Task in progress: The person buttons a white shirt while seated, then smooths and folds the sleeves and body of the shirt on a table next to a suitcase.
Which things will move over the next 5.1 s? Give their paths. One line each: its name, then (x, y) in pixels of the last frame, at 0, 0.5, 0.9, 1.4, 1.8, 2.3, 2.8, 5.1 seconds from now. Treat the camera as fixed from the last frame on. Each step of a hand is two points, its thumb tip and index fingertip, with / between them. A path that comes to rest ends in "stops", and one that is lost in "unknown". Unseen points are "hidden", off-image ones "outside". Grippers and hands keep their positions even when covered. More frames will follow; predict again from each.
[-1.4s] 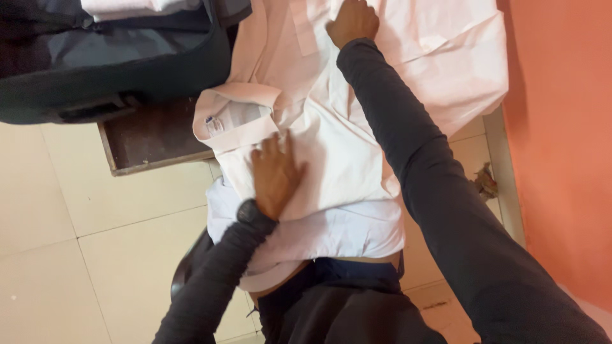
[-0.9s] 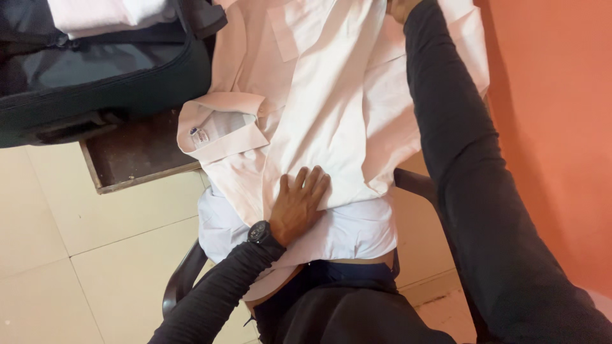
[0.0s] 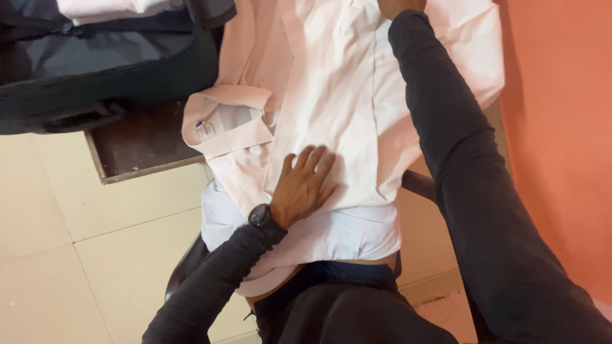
pinkish-white collared shirt: (339, 100) (330, 90) (339, 94) (347, 98) (344, 89) (340, 98) (342, 98) (341, 93)
left hand: (333, 186)/(327, 159) (329, 180)/(320, 152) (318, 78)/(319, 60) (266, 17)/(257, 5) outside (250, 15)/(213, 13) (317, 87)/(314, 45) outside

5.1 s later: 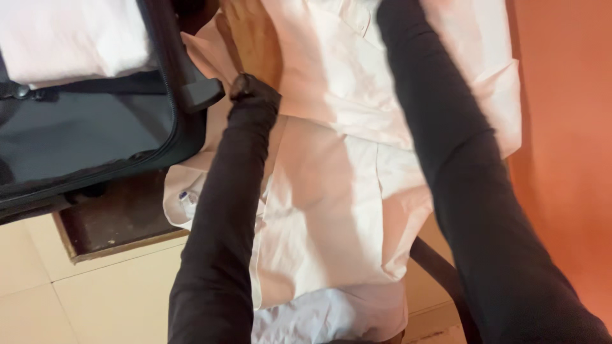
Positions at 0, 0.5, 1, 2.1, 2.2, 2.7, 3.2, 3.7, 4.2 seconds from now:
pinkish-white collared shirt: (339, 143) (345, 152) (343, 147) (346, 183) (347, 183) (347, 189) (347, 197) (341, 177) (340, 187)
left hand: (264, 25)/outside (207, 13)/outside (292, 120)/(295, 113) (194, 185)/(197, 181) (190, 184)/(190, 178) (199, 190)/(200, 180) (250, 179)/(248, 172) (306, 190)/(310, 186) (304, 195)/(305, 197)

